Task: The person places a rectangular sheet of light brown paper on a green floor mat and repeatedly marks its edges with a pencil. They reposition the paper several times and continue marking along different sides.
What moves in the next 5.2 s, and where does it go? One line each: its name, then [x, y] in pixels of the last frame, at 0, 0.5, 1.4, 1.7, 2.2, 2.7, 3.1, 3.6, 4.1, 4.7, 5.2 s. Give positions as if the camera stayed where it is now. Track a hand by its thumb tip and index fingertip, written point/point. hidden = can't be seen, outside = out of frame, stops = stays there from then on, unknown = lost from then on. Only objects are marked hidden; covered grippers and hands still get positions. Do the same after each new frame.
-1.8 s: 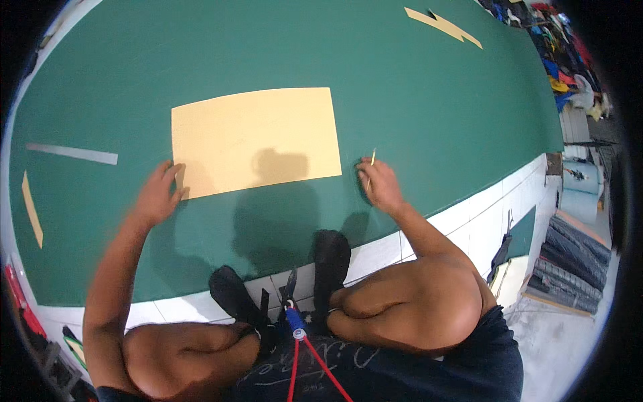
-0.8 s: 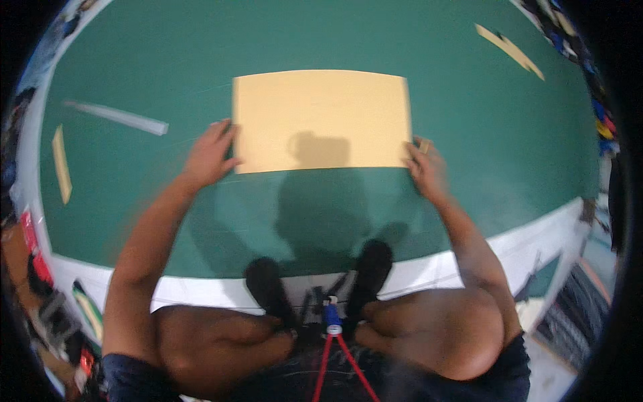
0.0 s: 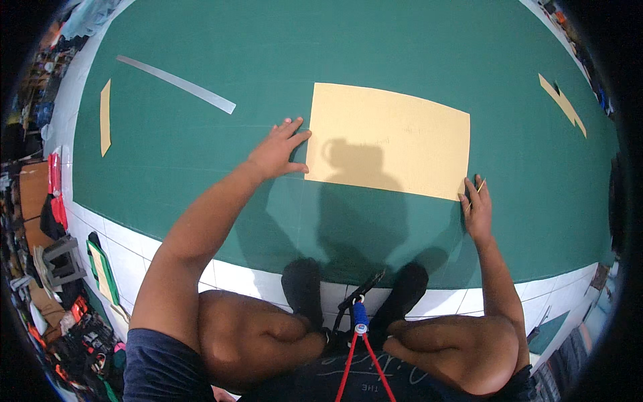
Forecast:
pencil: [480, 186] [478, 189] [474, 188] [475, 189] [479, 186] [479, 187] [481, 185] [479, 186] [474, 187] [473, 185] [439, 122]
left hand: [304, 171]/[309, 131] [302, 169]/[308, 130] [290, 171]/[296, 130] [293, 171]/[299, 131] [302, 171]/[307, 132] [304, 172]/[309, 132] [305, 169]/[310, 129] [304, 169]/[309, 128] [291, 170]/[300, 129] [320, 157]/[314, 118] [326, 154]/[328, 113]
right hand: [462, 196]/[468, 179] [461, 198]/[467, 181] [456, 194]/[460, 179] [458, 194]/[462, 180] [461, 196]/[464, 180] [462, 194]/[466, 180] [464, 194]/[467, 179] [463, 195]/[467, 181] [457, 194]/[461, 179] [459, 196]/[458, 182] [440, 126]/[434, 118]

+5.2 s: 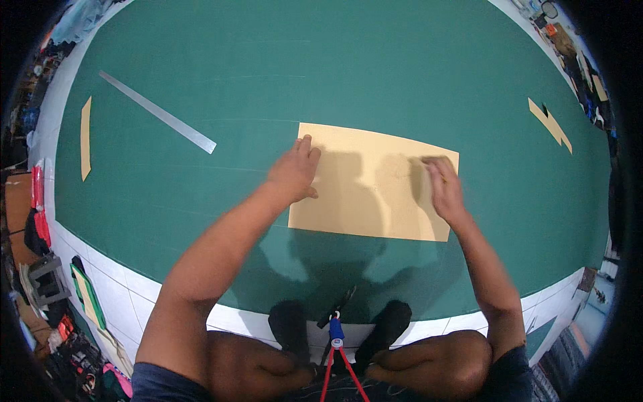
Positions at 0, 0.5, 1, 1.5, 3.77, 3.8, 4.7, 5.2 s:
pencil: [430, 164] [317, 117] [313, 119] [368, 128] [453, 159] [452, 159] [440, 238] [441, 240]
left hand: [313, 196]/[315, 152] [316, 194]/[324, 145] [315, 191]/[325, 143] [311, 196]/[339, 151] [383, 213]/[401, 163] [383, 212]/[401, 163] [380, 203]/[399, 156] [378, 202]/[401, 156]
right hand: [431, 168]/[425, 158] [310, 120]/[311, 118] [308, 121]/[307, 118] [365, 130]/[364, 128] [453, 161]/[452, 156] [452, 162]/[451, 157] [440, 248]/[440, 237] [439, 248]/[441, 240]

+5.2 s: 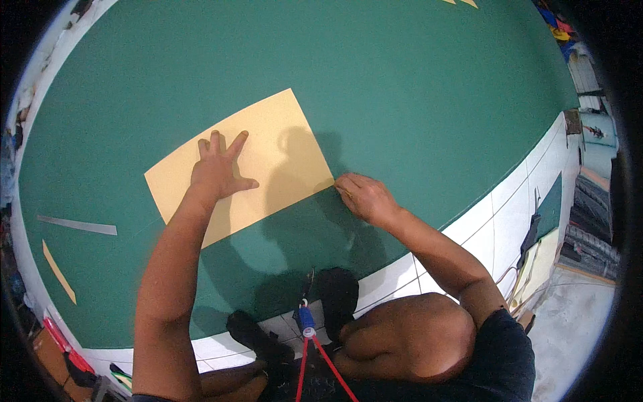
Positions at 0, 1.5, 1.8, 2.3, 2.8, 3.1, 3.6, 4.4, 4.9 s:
pencil: [339, 183] [339, 167] [365, 169] [437, 143] [377, 81] [333, 47] [264, 8] [288, 4] [289, 4]
black lighter: hidden hidden hidden hidden hidden hidden hidden [152, 142] [115, 32]
left hand: [249, 187]/[244, 132] [116, 230]/[109, 204] [154, 239]/[143, 224] [180, 165]/[165, 145] [164, 163]/[159, 146] [121, 101]/[124, 97] [187, 212]/[161, 168] [169, 155]/[186, 133] [127, 49]/outside
right hand: [342, 192]/[339, 183] [333, 182]/[333, 173] [357, 180]/[357, 171] [428, 149]/[434, 144] [491, 97]/[494, 97] [394, 63]/[401, 69] [260, 14]/[268, 16] [281, 11]/[287, 15] [285, 10]/[293, 14]

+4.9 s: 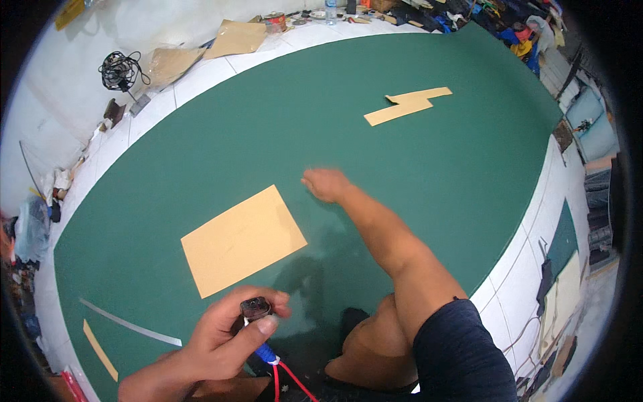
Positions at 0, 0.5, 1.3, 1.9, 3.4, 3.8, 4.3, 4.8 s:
black lighter: [256, 314] [271, 357] [269, 272] [293, 391] [278, 376] [277, 374] [277, 371] [311, 334]
left hand: [270, 326]/[279, 297] [278, 361]/[290, 333] [270, 273]/[292, 273] [298, 396]/[313, 366] [281, 401]/[303, 380] [280, 401]/[304, 377] [283, 398]/[304, 376] [306, 344]/[298, 331]
right hand: [304, 180]/[310, 180] [343, 180]/[346, 178] [344, 182]/[348, 180] [346, 183]/[352, 182] [345, 181]/[352, 181] [344, 180]/[352, 181] [345, 181]/[353, 181] [339, 181]/[345, 181]

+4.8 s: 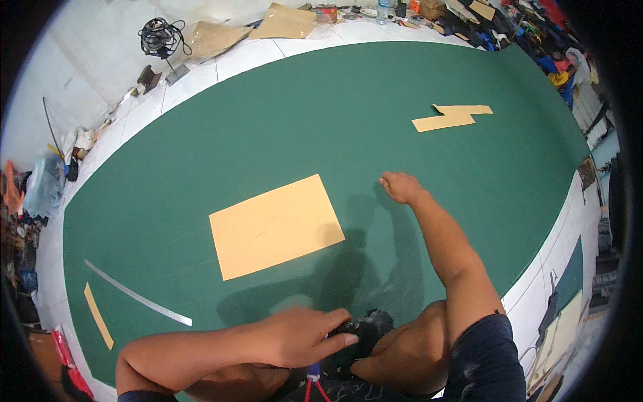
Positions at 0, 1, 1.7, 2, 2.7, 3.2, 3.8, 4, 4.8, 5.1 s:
light brown rectangular paper sheet: [275, 227] [275, 227] [281, 224] [282, 225] [283, 234] stops
black lighter: [354, 332] [351, 367] hidden hidden hidden hidden hidden hidden hidden hidden
left hand: [351, 342]/[338, 327] [336, 370]/[323, 364] [238, 278]/[228, 263] [234, 266]/[224, 247] [235, 279]/[225, 257] stops
right hand: [381, 180]/[386, 181] [382, 175]/[388, 175] [424, 174]/[428, 168] [396, 208]/[398, 203] [366, 229]/[376, 219] [358, 238]/[370, 221] [357, 242]/[370, 223] [358, 242]/[370, 223] [364, 239]/[376, 220] [367, 239]/[377, 220]

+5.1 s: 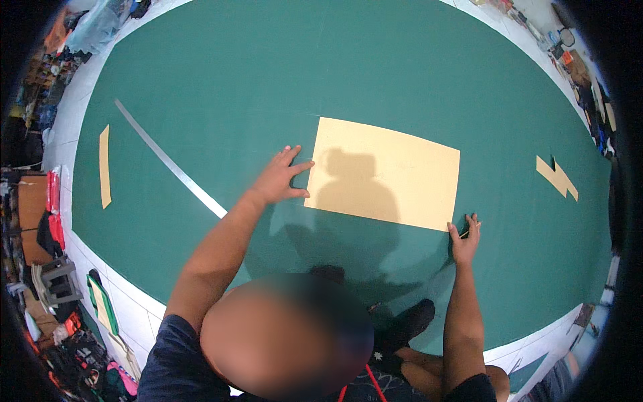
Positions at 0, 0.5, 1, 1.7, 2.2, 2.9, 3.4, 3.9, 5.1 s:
pencil: [468, 230] [465, 230] [466, 226] [466, 229] [468, 227] [471, 217] [474, 206] [347, 122] [380, 134]
left hand: [306, 197]/[312, 163] [301, 196]/[307, 163] [295, 194]/[302, 160] [301, 194]/[307, 160] [302, 197]/[307, 163] [319, 194]/[329, 154] [340, 195]/[343, 148] [341, 197]/[346, 149] [340, 198]/[349, 149]
right hand: [450, 226]/[467, 216] [446, 225]/[464, 216] [443, 222]/[462, 213] [448, 224]/[465, 215] [448, 224]/[465, 215] [445, 222]/[464, 213] [467, 203]/[473, 196] [338, 117]/[339, 116] [376, 135]/[377, 132]

